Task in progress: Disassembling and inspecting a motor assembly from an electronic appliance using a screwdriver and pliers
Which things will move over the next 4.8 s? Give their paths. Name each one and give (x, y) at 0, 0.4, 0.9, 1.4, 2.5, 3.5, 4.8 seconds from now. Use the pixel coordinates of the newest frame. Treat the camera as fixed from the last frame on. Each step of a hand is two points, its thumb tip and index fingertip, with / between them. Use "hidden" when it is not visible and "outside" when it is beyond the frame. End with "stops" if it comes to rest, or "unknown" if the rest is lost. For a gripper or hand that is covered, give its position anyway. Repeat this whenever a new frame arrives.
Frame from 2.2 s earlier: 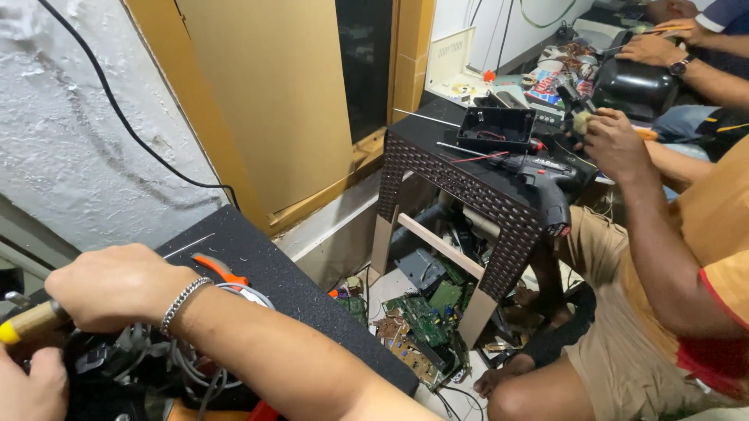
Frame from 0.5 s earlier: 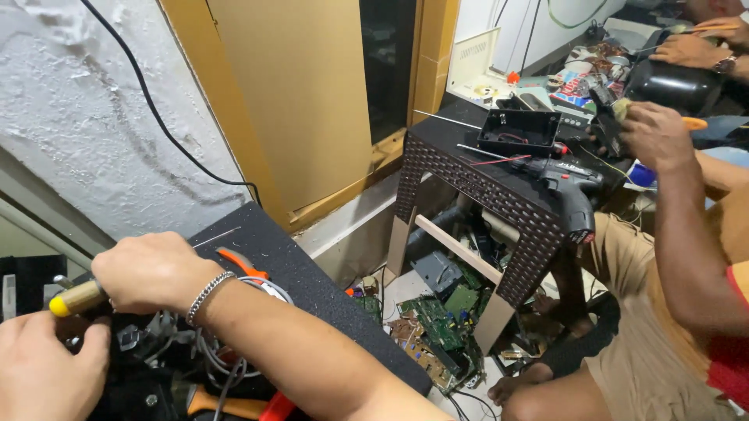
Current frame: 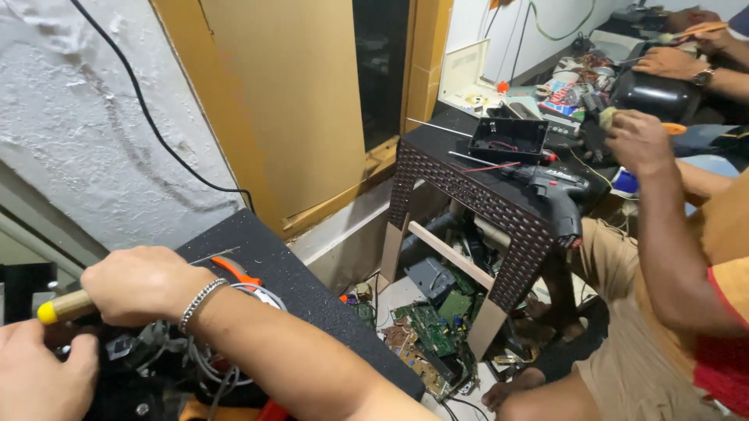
yellow-handled screwdriver: (73, 305) (82, 301) (80, 302) (76, 305) (80, 302) (71, 224) (209, 257)
round black motor cover plate: (131, 349) (134, 342) (139, 343) (135, 352) (139, 341) (101, 312) (91, 319)
silver motor on black fan neck: (126, 400) hidden hidden hidden hidden outside (143, 419)
left hand: (83, 335)/(70, 337) (88, 323)/(82, 341) (93, 324)/(75, 318) (86, 322)/(64, 318) (96, 321)/(65, 340) (101, 329)/(81, 340) (89, 334)/(68, 344)
right hand: (111, 303)/(110, 301) (116, 297)/(115, 292) (118, 296)/(115, 295) (112, 296)/(111, 300) (116, 296)/(116, 295) (42, 256)/(70, 240) (213, 271)/(215, 250)

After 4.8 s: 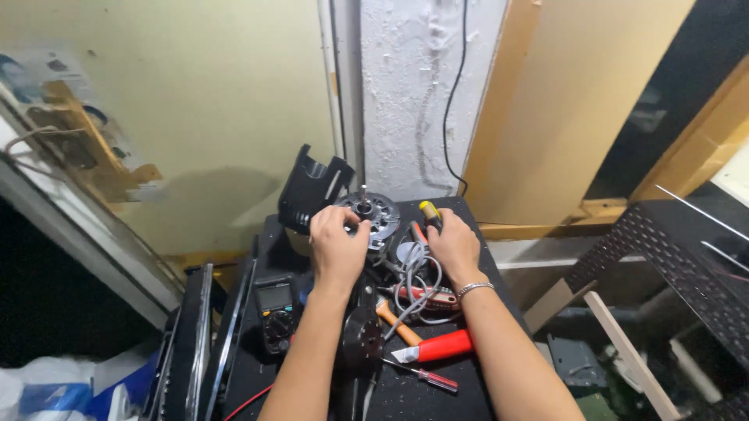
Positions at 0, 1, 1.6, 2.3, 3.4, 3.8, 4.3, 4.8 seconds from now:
yellow-handled screwdriver: (433, 216) (434, 215) (451, 201) (451, 141) (417, 156) stops
round black motor cover plate: (371, 215) (372, 222) (386, 217) (391, 218) stops
silver motor on black fan neck: (365, 292) (362, 292) (373, 300) stops
left hand: (365, 223)/(356, 223) (347, 219)/(346, 227) (370, 233)/(354, 209) (383, 225)/(358, 200) (387, 222)/(370, 205) stops
right hand: (431, 228)/(438, 214) (432, 230)/(444, 221) (452, 220)/(462, 196) (441, 139)/(488, 96) (408, 153)/(430, 115) stops

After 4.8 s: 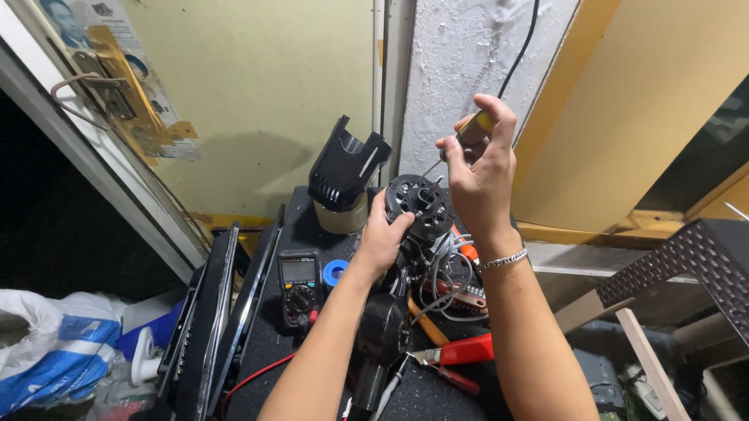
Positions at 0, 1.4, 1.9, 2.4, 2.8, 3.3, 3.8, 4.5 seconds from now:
yellow-handled screwdriver: (461, 139) (444, 129) (451, 129) (440, 123) (440, 125) (439, 130) (435, 129) (418, 168)
right hand: (454, 137)/(483, 97) (471, 80)/(450, 94) (497, 71)/(463, 85) (454, 67)/(454, 89) (433, 87)/(445, 113) (430, 95)/(451, 106) (431, 119)/(432, 110) (430, 142)/(428, 149)

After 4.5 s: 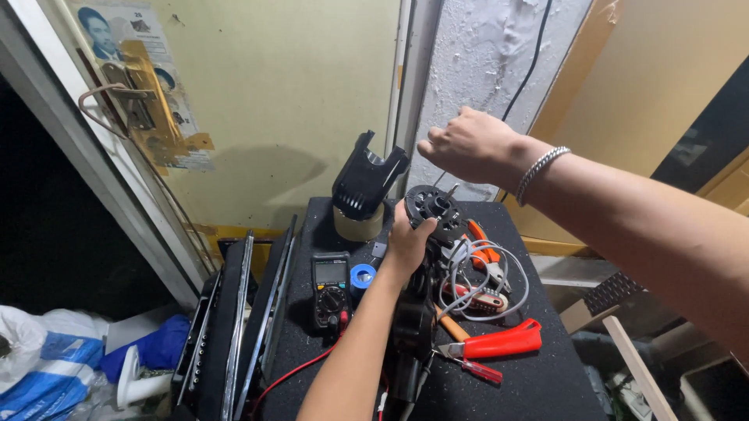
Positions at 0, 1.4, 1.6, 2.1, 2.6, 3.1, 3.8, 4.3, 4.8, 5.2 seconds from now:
yellow-handled screwdriver: (442, 175) (467, 130) (477, 135) (481, 130) (468, 129) (481, 137) (530, 208) (518, 189) (531, 136) (525, 142)
silver motor on black fan neck: (417, 292) (419, 288) (416, 291) (417, 294) (418, 292) (417, 295) (415, 287) (410, 281) (413, 274) (415, 282)
right hand: (455, 152)/(452, 159) (432, 170)/(437, 180) (440, 177)/(445, 188) (440, 172)/(441, 178) (436, 176)/(442, 185) (433, 183)/(436, 189) (531, 193)/(523, 194) (516, 201)/(519, 185) (529, 130)/(533, 113) (517, 145)/(515, 129)

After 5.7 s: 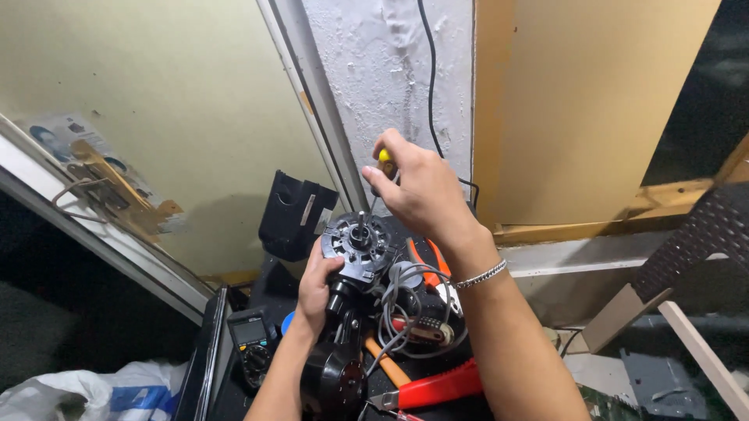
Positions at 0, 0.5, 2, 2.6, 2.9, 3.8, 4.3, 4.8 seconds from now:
yellow-handled screwdriver: (384, 167) (353, 182) hidden (355, 147) (371, 146) (384, 151) (384, 155) (380, 149)
round black motor cover plate: (357, 244) (362, 240) (355, 239) (359, 239) (356, 242) (352, 247) (371, 237) (365, 236)
silver motor on black fan neck: (344, 325) (352, 322) (355, 323) (356, 327) (353, 329) (344, 329) (367, 324) (360, 319)
left hand: (339, 258)/(336, 228) (349, 254)/(344, 228) (346, 251)/(341, 227) (350, 245)/(345, 223) (338, 236)/(343, 225) (332, 244)/(336, 259) (349, 238)/(354, 249) (342, 237)/(350, 248)
right hand: (368, 171)/(376, 160) (341, 150)/(374, 154) (374, 181)/(383, 192) (350, 182)/(359, 186) (370, 189)/(381, 195) (373, 194)/(383, 199) (370, 196)/(365, 199) (367, 193)/(367, 196)

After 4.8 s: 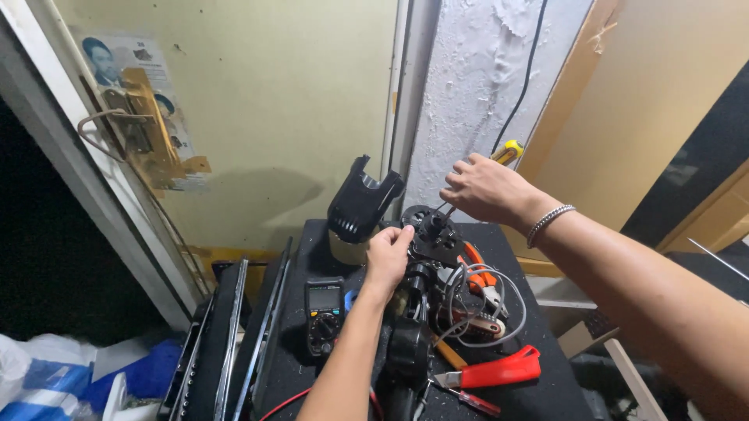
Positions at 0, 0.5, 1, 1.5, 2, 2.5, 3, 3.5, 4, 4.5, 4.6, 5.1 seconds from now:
yellow-handled screwdriver: (501, 159) (500, 210) (503, 235) (507, 260) (511, 288) (511, 288) (511, 288) (511, 288) (511, 288) (511, 288) (511, 288) hidden
round black motor cover plate: (431, 233) (436, 232) (434, 222) (439, 220) (479, 200) (499, 242) (491, 246) (491, 243) stops
red-handled cutting pliers: (493, 373) (493, 373) (493, 373) (493, 373) (493, 373) (493, 373) (493, 373) (493, 373) (467, 365) (501, 343) (524, 296) (475, 243)
left hand: (410, 229)/(411, 241) (410, 230)/(413, 240) (410, 227)/(414, 239) (410, 224)/(419, 239) (419, 240)/(416, 229) (420, 241)/(417, 231) (421, 239)/(395, 223) (425, 237)/(401, 226) (418, 236)/(398, 226) (416, 238)/(395, 220) (418, 238)/(398, 219) (437, 245)/(405, 219)
right hand: (463, 193)/(455, 197) (502, 219)/(502, 216) (493, 230)/(490, 229) (474, 224)/(472, 213) (514, 213)/(512, 203) (526, 242)/(526, 239) (505, 243)/(516, 243) (518, 227)/(530, 218) (484, 361)/(482, 346) (531, 346)/(514, 330) (545, 304)/(527, 291) (483, 253)/(475, 233)

